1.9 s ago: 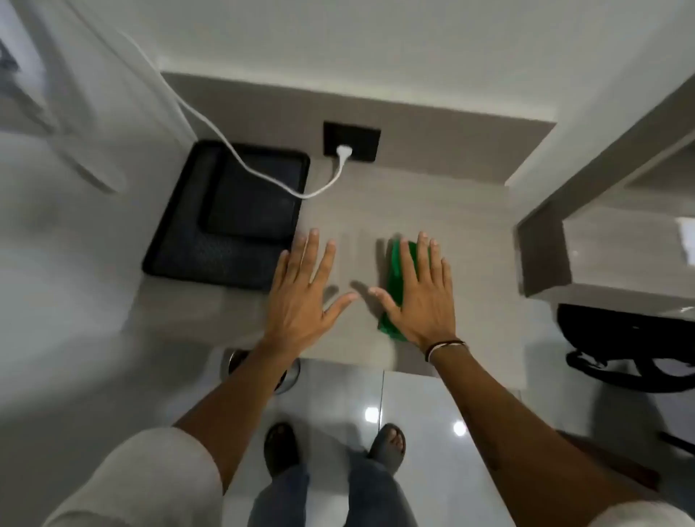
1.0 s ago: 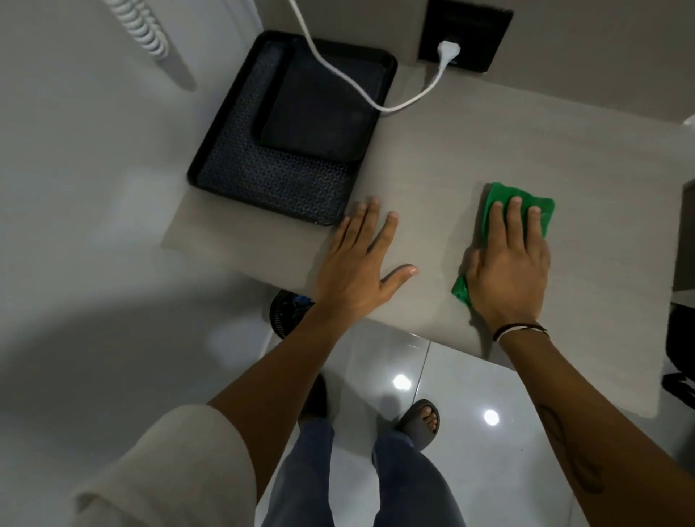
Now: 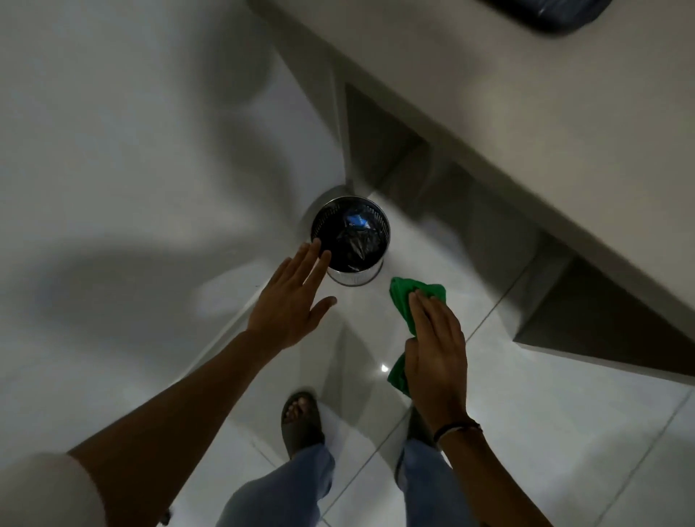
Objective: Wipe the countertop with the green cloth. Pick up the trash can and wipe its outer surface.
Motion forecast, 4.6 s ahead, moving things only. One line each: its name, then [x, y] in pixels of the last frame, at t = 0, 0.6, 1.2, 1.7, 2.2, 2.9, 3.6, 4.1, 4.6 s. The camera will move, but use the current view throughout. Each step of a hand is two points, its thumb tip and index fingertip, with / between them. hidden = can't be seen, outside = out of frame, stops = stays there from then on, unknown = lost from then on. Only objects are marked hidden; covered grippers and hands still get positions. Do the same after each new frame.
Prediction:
green cloth: [414, 324] [406, 258] [425, 253] [374, 282] [393, 278] [349, 305] [342, 327] [389, 267] [386, 278]
perforated steel trash can: [351, 241] [352, 247] [351, 289] [359, 295] [366, 293] [364, 299] [356, 300] [365, 288] [357, 286]
left hand: [333, 295]/[322, 248] [346, 271]/[338, 273] [348, 243]/[343, 250] [317, 225]/[316, 256] [327, 229]/[328, 255] [346, 228]/[340, 254] [351, 234]/[342, 256] [305, 221]/[305, 250] [302, 222]/[300, 251]
right hand: [423, 334]/[421, 301] [414, 266]/[404, 241] [436, 253]/[431, 222] [376, 284]/[375, 254] [398, 280]/[402, 246] [349, 325]/[334, 311] [341, 342]/[325, 336] [394, 255]/[391, 224] [388, 287]/[389, 251]

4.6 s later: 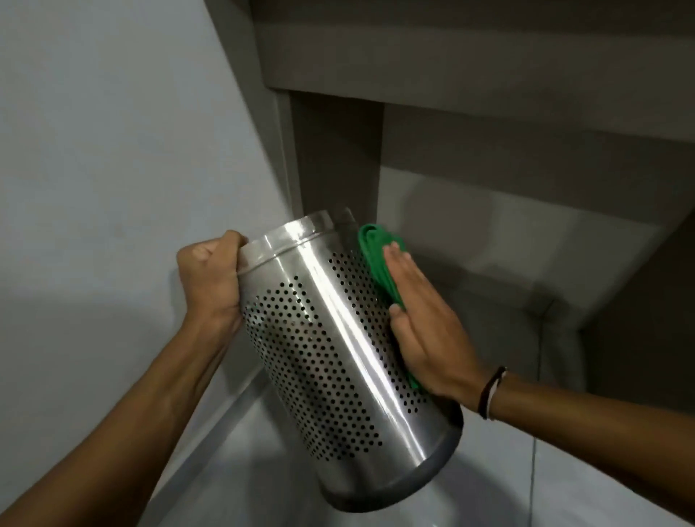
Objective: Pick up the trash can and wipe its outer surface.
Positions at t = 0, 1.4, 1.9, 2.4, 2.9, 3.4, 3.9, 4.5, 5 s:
green cloth: [389, 285] [330, 247] [350, 258] [394, 270] [323, 277] [300, 315] [331, 284] [322, 280] [331, 281]
perforated steel trash can: [342, 356] [328, 378] [348, 374] [345, 372] [324, 375] [314, 379] [328, 375] [328, 365] [325, 371]
left hand: [247, 239]/[242, 268] [245, 240]/[248, 283] [269, 240]/[270, 282] [290, 233]/[270, 287] [253, 223]/[247, 283] [234, 227]/[234, 285] [229, 234]/[231, 280] [240, 235]/[244, 280] [244, 239]/[245, 283]
right hand: [394, 311]/[381, 249] [329, 299]/[325, 240] [324, 254]/[326, 221] [340, 239]/[375, 254] [326, 327]/[312, 276] [316, 363]/[293, 310] [321, 309]/[331, 245] [319, 303]/[322, 243] [317, 306]/[331, 241]

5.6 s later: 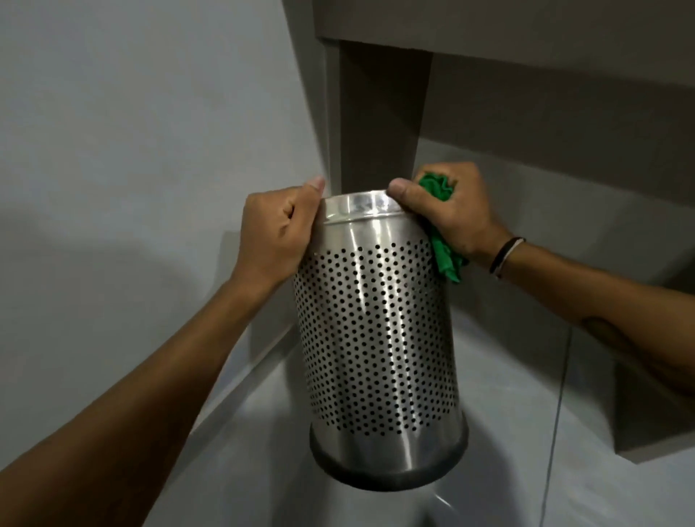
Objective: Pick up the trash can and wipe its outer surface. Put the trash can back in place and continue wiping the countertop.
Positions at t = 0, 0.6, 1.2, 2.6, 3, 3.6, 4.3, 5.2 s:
green cloth: [441, 223] [364, 275] [352, 275] [358, 264] [360, 374] [463, 323] [461, 333] [433, 288]
perforated steel trash can: [376, 337] [358, 349] [363, 322] [366, 326] [363, 335] [354, 314] [346, 319] [342, 298]
left hand: [314, 175]/[302, 226] [297, 182]/[286, 232] [282, 177]/[274, 226] [289, 191]/[285, 237] [315, 197]/[305, 251] [368, 237]/[345, 268] [357, 272]/[336, 283] [351, 270]/[343, 255]
right hand: [389, 181]/[417, 211] [380, 331]/[354, 286] [380, 315]/[343, 274] [388, 286]/[363, 254] [373, 390]/[346, 377] [482, 289]/[459, 282] [477, 300]/[458, 297] [453, 272]/[433, 258]

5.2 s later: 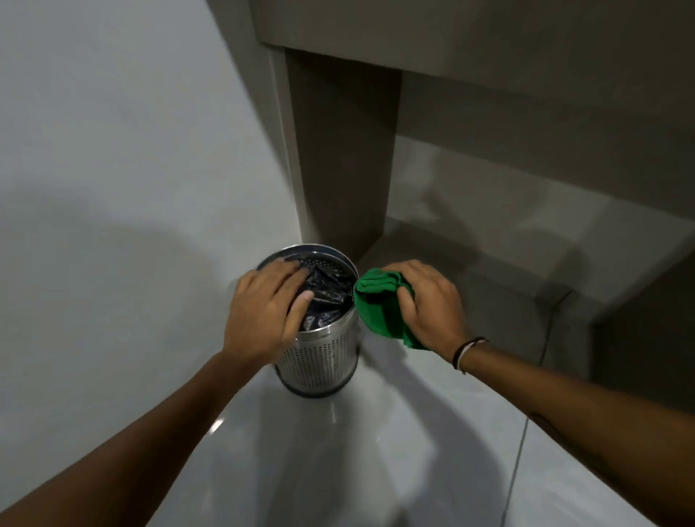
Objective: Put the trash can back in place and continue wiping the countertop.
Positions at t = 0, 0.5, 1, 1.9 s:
green cloth: [388, 306] [395, 231] hidden outside
left hand: [302, 289]/[297, 271] [302, 221]/[266, 160] unknown
right hand: [407, 290]/[389, 274] [425, 295]/[406, 202] unknown

